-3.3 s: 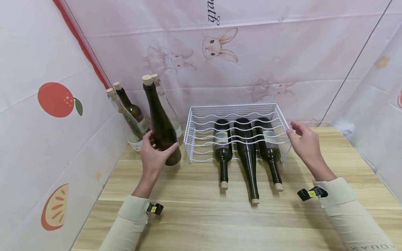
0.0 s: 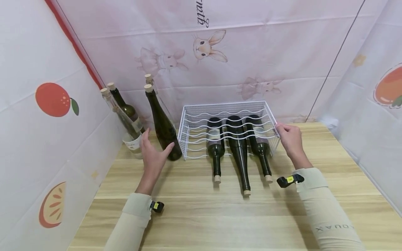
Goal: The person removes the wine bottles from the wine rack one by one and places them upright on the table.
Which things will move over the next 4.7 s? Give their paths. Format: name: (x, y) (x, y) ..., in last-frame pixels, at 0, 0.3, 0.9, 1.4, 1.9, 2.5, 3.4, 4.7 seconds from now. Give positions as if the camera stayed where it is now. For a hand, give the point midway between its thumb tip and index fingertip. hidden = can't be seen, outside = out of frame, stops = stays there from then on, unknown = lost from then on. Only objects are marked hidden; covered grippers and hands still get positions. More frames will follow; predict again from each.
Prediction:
green wine bottle with purple label: (215, 145) (215, 145) (215, 145) (215, 145) (216, 145) (216, 145) (215, 148) (213, 156)
left hand: (160, 136) (175, 148) (204, 159) (212, 148) (215, 145) (218, 146) (218, 149) (211, 157)

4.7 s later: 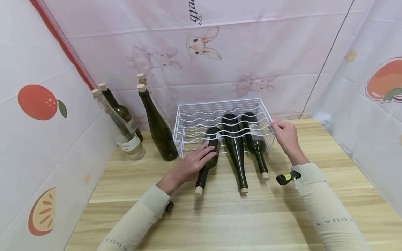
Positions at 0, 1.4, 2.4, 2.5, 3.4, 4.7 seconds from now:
green wine bottle with purple label: (209, 155) (198, 157) (195, 149) (195, 149) (197, 146) (206, 143)
left hand: (207, 156) (197, 157) (195, 147) (195, 147) (197, 142) (205, 138)
right hand: (268, 121) (267, 121) (268, 121) (267, 121) (271, 118) (235, 136)

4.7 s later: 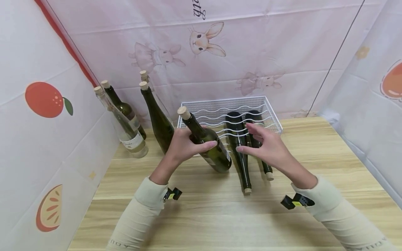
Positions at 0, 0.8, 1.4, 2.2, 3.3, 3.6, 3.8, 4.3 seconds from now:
green wine bottle with purple label: (209, 142) (216, 140) (220, 137) (225, 136) (244, 127) (252, 126) (259, 124) (275, 120)
left hand: (208, 137) (216, 138) (220, 135) (226, 136) (214, 130) (207, 128) (203, 126) (198, 128)
right hand: (239, 136) (222, 146) (218, 148) (224, 146) (241, 138) (248, 138) (253, 135) (269, 130)

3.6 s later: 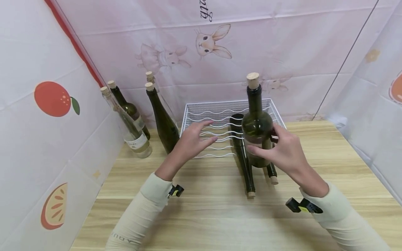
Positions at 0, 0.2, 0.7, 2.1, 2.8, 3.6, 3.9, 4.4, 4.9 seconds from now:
green wine bottle with purple label: (258, 128) (265, 126) (281, 123) (317, 117) (311, 117) (302, 113) (300, 112) (298, 109) (300, 107)
left hand: (212, 129) (208, 128) (202, 130) (219, 151) (228, 156) (239, 152) (240, 151) (244, 152) (246, 153)
right hand: (253, 140) (258, 138) (274, 133) (308, 126) (303, 123) (295, 118) (294, 117) (292, 114) (295, 112)

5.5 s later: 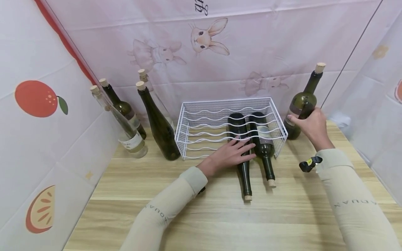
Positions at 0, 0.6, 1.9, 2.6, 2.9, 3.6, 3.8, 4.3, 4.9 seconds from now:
tall tapered green wine bottle: (241, 149) (241, 149) (241, 152) (238, 154) (237, 155) (236, 158) (236, 159) (236, 161) (237, 163)
left hand: (245, 153) (244, 154) (245, 155) (244, 158) (245, 158) (245, 160) (244, 160) (244, 160) (244, 166)
right hand: (294, 115) (292, 116) (311, 118) (311, 121) (304, 123) (295, 129) (291, 132) (284, 139) (280, 143)

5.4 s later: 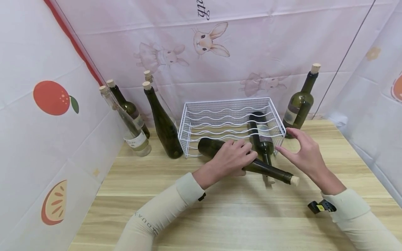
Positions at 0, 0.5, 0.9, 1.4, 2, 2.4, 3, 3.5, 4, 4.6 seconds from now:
tall tapered green wine bottle: (240, 158) (241, 155) (239, 153) (238, 148) (237, 146) (237, 147) (240, 148) (245, 151) (253, 149) (272, 140)
left hand: (245, 161) (245, 157) (244, 153) (241, 148) (240, 144) (240, 146) (245, 148) (250, 154) (251, 151) (246, 156)
right hand: (279, 140) (272, 142) (259, 146) (241, 156) (230, 156) (229, 159) (230, 162) (236, 165) (245, 162) (260, 155)

